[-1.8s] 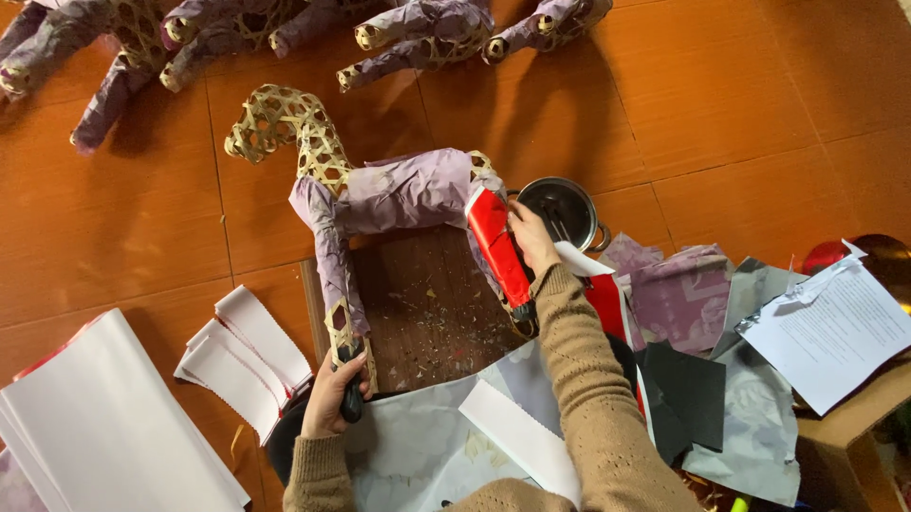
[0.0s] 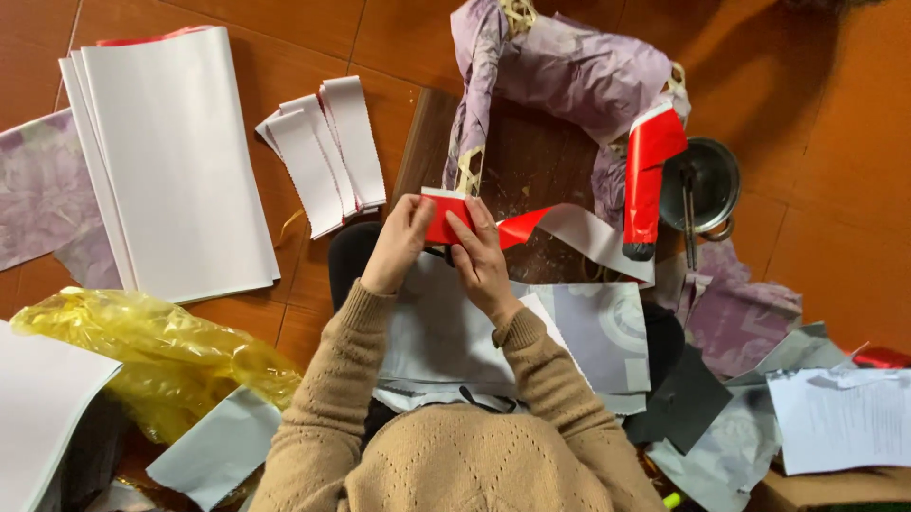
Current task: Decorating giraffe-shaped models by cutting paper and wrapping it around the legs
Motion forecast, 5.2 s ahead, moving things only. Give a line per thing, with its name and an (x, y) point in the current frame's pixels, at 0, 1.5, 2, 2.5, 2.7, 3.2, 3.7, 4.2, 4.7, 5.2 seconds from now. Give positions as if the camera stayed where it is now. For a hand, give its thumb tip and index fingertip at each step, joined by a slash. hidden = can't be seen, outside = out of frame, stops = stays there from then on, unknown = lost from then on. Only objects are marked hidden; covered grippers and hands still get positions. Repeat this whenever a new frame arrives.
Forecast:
bamboo giraffe model covered in purple paper: (569, 78) (581, 82) (589, 71) (593, 74) (573, 69) stops
red paper strip with white back: (527, 225) (534, 228) (509, 228) (474, 75) (538, 171) (500, 196) (484, 207) (441, 170) (547, 167) (506, 172)
left hand: (425, 213)/(425, 201) (477, 228)/(455, 199) (487, 218)/(454, 183) (552, 159)/(592, 108) (506, 200)/(483, 157) (481, 207)/(456, 186) (481, 219)/(458, 185) (427, 139)/(376, 109) (505, 179)/(511, 150) (492, 172)/(464, 155)
right hand: (456, 245)/(451, 214) (496, 232)/(485, 242) (452, 203)/(455, 203) (440, 114)/(504, 87) (485, 188)/(497, 213) (504, 201)/(485, 221) (453, 171)/(467, 160) (449, 173)/(481, 151) (534, 197)/(526, 214) (495, 169)/(491, 188)

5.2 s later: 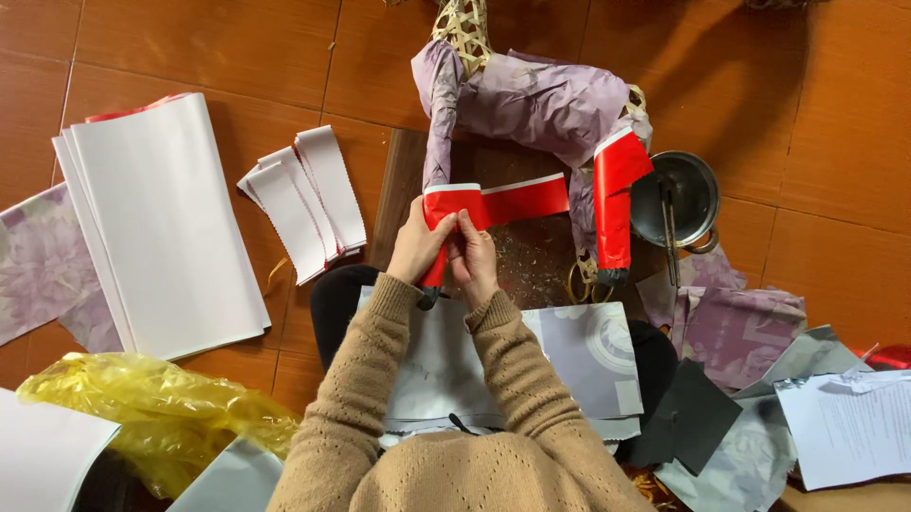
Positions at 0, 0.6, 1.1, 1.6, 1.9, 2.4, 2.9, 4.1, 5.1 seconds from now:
bamboo giraffe model covered in purple paper: (524, 105) (529, 106) (527, 106) (523, 100) (523, 107) (526, 106) (541, 98) (528, 98) (543, 109)
red paper strip with white back: (477, 206) (454, 212) (430, 233) (482, 173) (453, 193) (429, 211) (433, 240) (428, 219) (435, 247)
glue stick applicator: (669, 235) (669, 235) (669, 235) (669, 235) (669, 235) (669, 235) (669, 235) (669, 235) (674, 212)
left hand: (456, 213)/(431, 196) (455, 218)/(430, 198) (440, 224)/(386, 178) (498, 192)/(505, 146) (455, 200)/(426, 184) (455, 197)/(418, 161) (479, 125)/(477, 58) (459, 172)/(410, 131) (452, 152)/(444, 107)
right hand: (462, 207)/(461, 225) (427, 189)/(427, 193) (425, 198)/(426, 198) (455, 202)/(462, 205) (458, 191)/(454, 204) (428, 152)/(418, 165) (434, 168)/(450, 144) (423, 148)/(427, 142) (684, 238)/(685, 236)

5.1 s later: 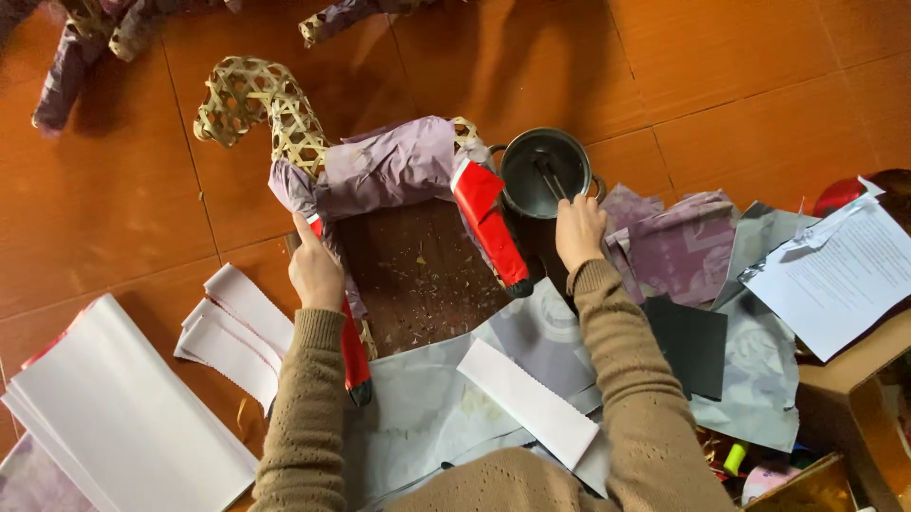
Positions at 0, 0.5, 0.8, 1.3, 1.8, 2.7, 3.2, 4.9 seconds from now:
bamboo giraffe model covered in purple paper: (382, 171) (378, 173) (372, 176) (369, 182) (350, 185) (365, 177) (369, 174) (381, 173)
red paper strip with white back: (349, 334) (352, 340) (336, 311) (339, 312) (319, 311) (332, 305) (332, 305) (317, 303)
glue stick applicator: (555, 188) (536, 213) (402, 228) (337, 252) (411, 236) (549, 207) (549, 207) (542, 228)
left hand: (323, 245)/(292, 215) (313, 234)/(306, 217) (286, 246)/(281, 224) (276, 245)/(281, 226) (241, 252)/(282, 221) (311, 257)/(275, 236) (333, 266)/(294, 239) outside
right hand: (564, 214)/(565, 211) (569, 253)/(555, 238) (458, 271)/(438, 255) (383, 278)/(365, 265) (472, 258)/(461, 240) (324, 236)/(332, 247) (317, 234)/(302, 259) (586, 268)/(564, 254)

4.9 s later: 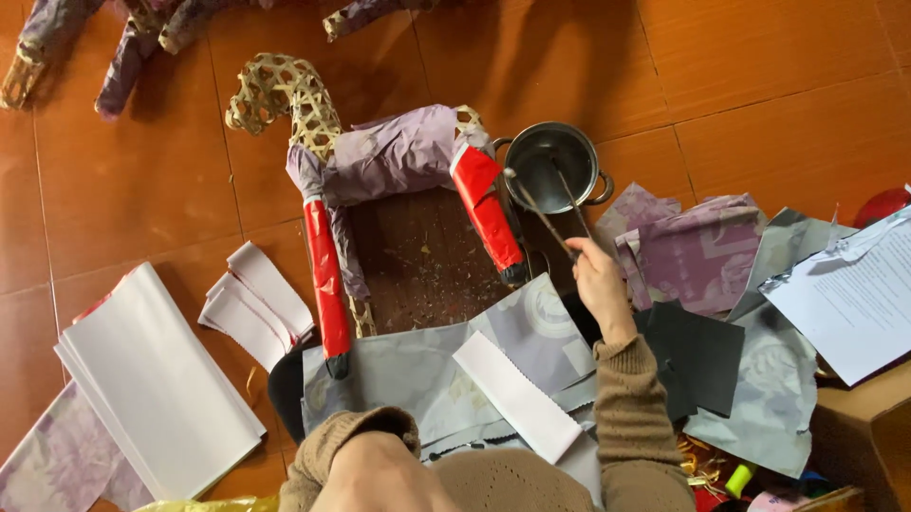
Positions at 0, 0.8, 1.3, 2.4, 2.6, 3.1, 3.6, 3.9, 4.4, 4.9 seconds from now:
bamboo giraffe model covered in purple paper: (387, 156) (387, 156) (387, 156) (384, 169) (345, 153) (199, 83) (286, 254) (287, 223) (320, 193) (304, 200)
glue stick applicator: (541, 216) (529, 224) (558, 203) (569, 222) stops
black paper sheet: (697, 358) (697, 358) (697, 358) (697, 358) (697, 358) (697, 358) (697, 358) (697, 358) (684, 371) (681, 364)
left hand: outside/(630, 450) (496, 208)/(493, 174) (510, 205)/(499, 179) (323, 338)/(326, 326) (298, 349)/(290, 331) (284, 391)/(272, 333) (342, 300)/(351, 299) (375, 280)/(374, 277) (406, 274)/(397, 265) (356, 305)/(355, 289)
right hand: (584, 259)/(563, 245) (557, 252)/(551, 238) (570, 242)/(571, 224) (296, 307)/(321, 271) (292, 321)/(301, 270) (369, 334)/(351, 270) (376, 371)/(393, 327) (484, 337)/(481, 329) (665, 375)/(695, 363) (637, 382)/(653, 385)

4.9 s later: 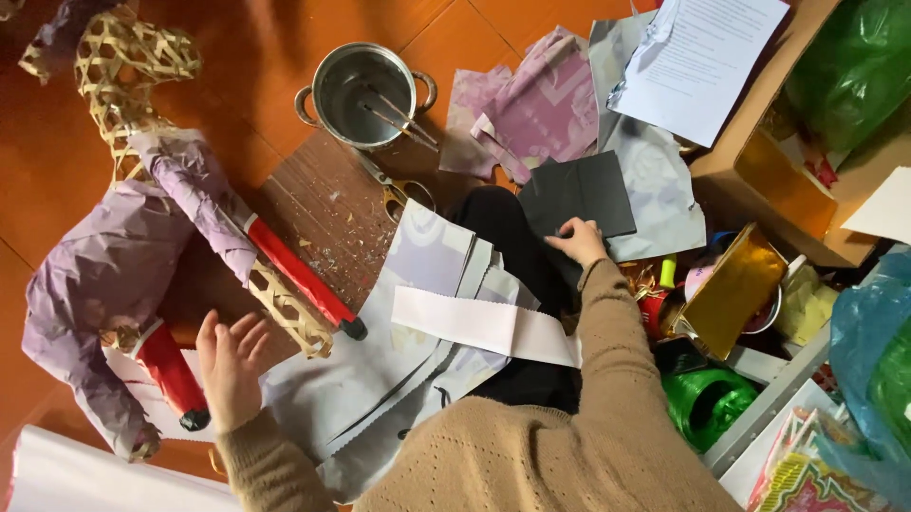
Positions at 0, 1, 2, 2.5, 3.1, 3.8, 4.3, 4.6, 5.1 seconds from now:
bamboo giraffe model covered in purple paper: (114, 256) (114, 256) (114, 256) (114, 256) (122, 269) (137, 275) (143, 276) (147, 274) (155, 276)
black paper sheet: (574, 202) (433, 280) (306, 361) (295, 346) (313, 340) (325, 336) (315, 342) (305, 352) (307, 339)
left hand: (218, 328)/(214, 314) (392, 363)/(412, 349) (272, 382)/(329, 353) (310, 345)/(293, 340) (292, 315)/(259, 314) (299, 311)/(258, 306) (293, 318)/(249, 310) (299, 322)/(255, 310) (306, 316)/(269, 309)
right hand: (546, 239)/(561, 234) (441, 272)/(441, 251) (334, 369)/(326, 367) (308, 325)/(310, 316) (305, 317)/(303, 314) (371, 338)/(368, 310) (310, 325)/(322, 326) (310, 332)/(299, 299) (347, 354)/(336, 350)

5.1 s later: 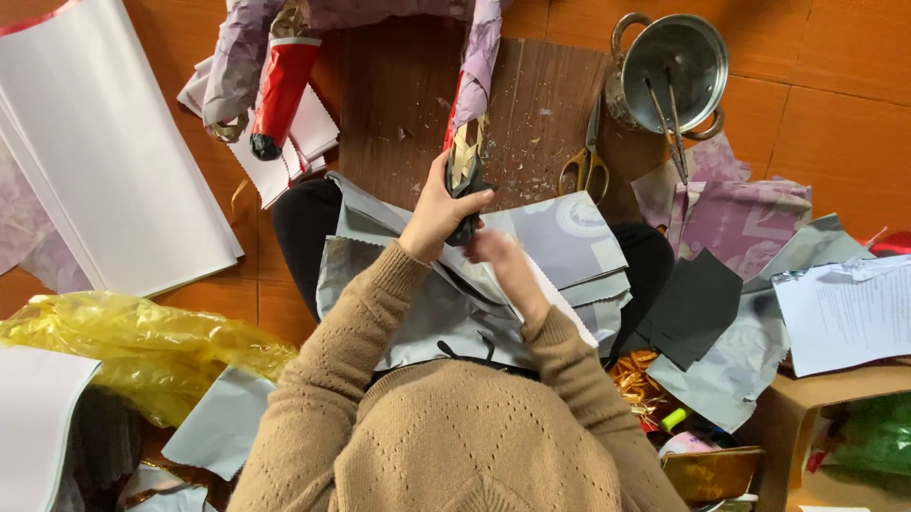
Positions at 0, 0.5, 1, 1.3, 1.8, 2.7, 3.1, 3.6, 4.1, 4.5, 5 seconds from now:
bamboo giraffe model covered in purple paper: (377, 11) (383, 14) outside outside outside outside outside outside outside (384, 3) (391, 4)
black paper sheet: (464, 206) (470, 203) (464, 201) (458, 208) (455, 211) (448, 212) (443, 212) (438, 216) (444, 216) (449, 214) (451, 236)
red paper strip with white back: (558, 302) (558, 302) (558, 302) (558, 293) (634, 344) (735, 241) (736, 137) (632, 134) (435, 139) (417, 203) (480, 185)
white-backed paper strip: hidden hidden hidden hidden hidden (591, 236) (566, 264) stops
left hand: (493, 194)/(453, 149) (501, 187)/(457, 143) (492, 195)/(446, 151) (483, 204)/(464, 171) (479, 208)/(458, 174) (472, 208)/(460, 178) (466, 211)/(456, 178) (465, 217)/(449, 172) (450, 180)/(449, 166) (440, 199)/(443, 184) (433, 199)/(429, 206)
right hand: (474, 248)/(464, 234) (407, 311)/(415, 319) (469, 299)/(484, 269) (513, 302)/(520, 274) (505, 320)/(522, 286) (632, 208)/(627, 214) (710, 79)/(707, 73) (613, 87)/(610, 76) (467, 215)/(454, 183) (440, 233)/(424, 207) (474, 257)/(470, 266)

